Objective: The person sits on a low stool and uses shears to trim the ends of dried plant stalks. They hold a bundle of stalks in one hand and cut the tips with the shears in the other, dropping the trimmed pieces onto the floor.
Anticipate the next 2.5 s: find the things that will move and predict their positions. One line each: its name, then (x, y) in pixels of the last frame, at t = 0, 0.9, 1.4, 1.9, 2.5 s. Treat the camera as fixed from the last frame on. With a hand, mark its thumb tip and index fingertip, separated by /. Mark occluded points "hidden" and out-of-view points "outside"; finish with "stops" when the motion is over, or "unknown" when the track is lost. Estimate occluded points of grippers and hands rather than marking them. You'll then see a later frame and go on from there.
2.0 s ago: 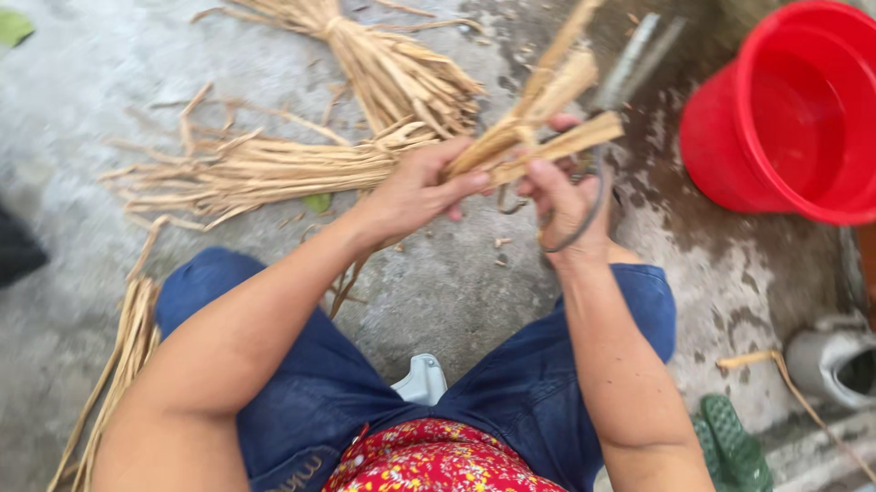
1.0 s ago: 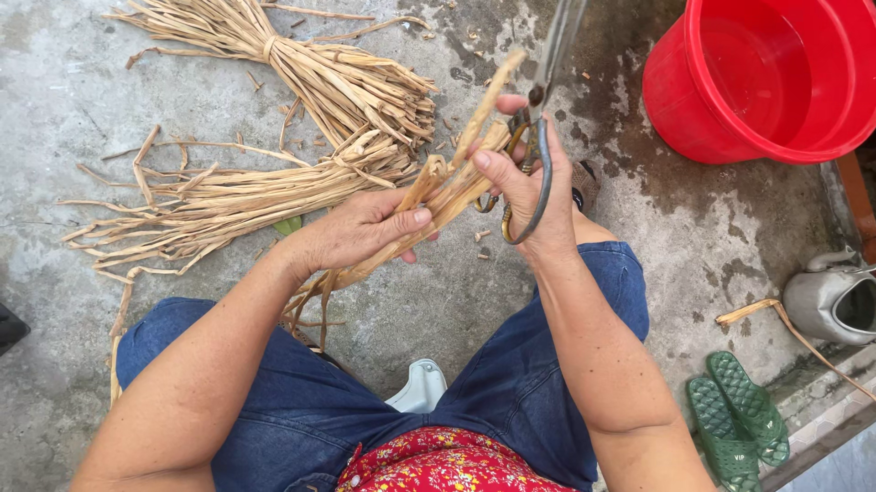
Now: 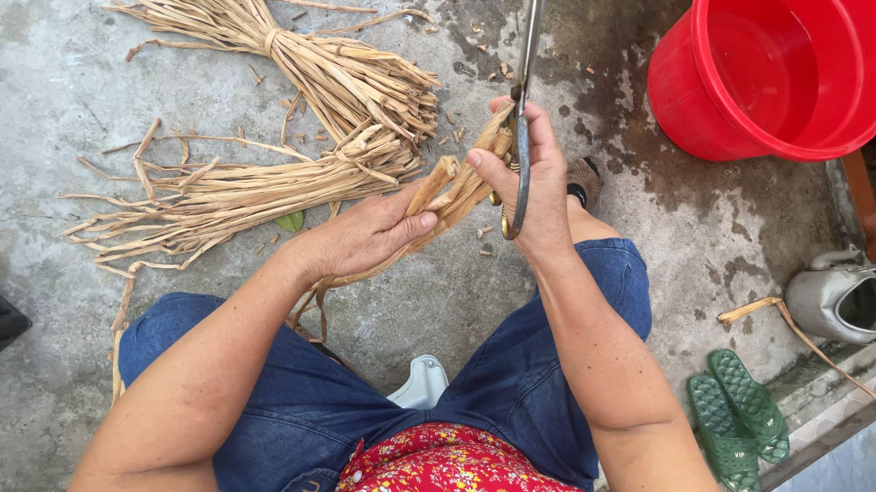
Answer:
metal shears: (520, 109) (467, 153) (467, 159) (468, 155) (504, 128)
handful of dried stalks: (411, 221) (373, 192) (371, 191) (372, 185) (206, 94)
left hand: (437, 217)/(451, 174) (411, 174)/(411, 162) (404, 194)/(399, 161) (404, 193)/(404, 168) (180, 39)/(206, 52)
right hand: (467, 156)/(495, 106) (445, 212)/(476, 145) (448, 202)/(477, 152) (442, 204)/(475, 154) (474, 159)/(487, 136)

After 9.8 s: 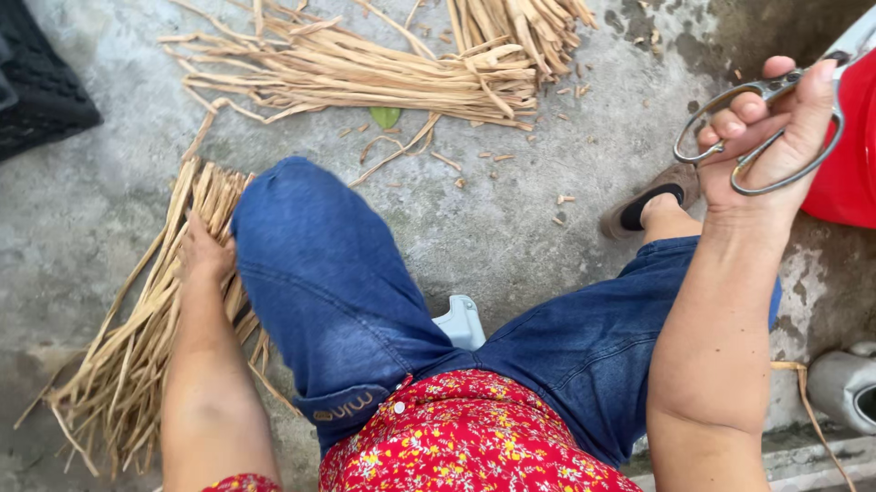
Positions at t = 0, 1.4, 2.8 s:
metal shears: (794, 93) (673, 71) (614, 119)
left hand: (238, 239)/(186, 210) (410, 118)/(410, 106) (566, 128)/(571, 110)
right hand: (832, 84)/(773, 95) (660, 81)/(628, 86) (605, 96)/(600, 58)

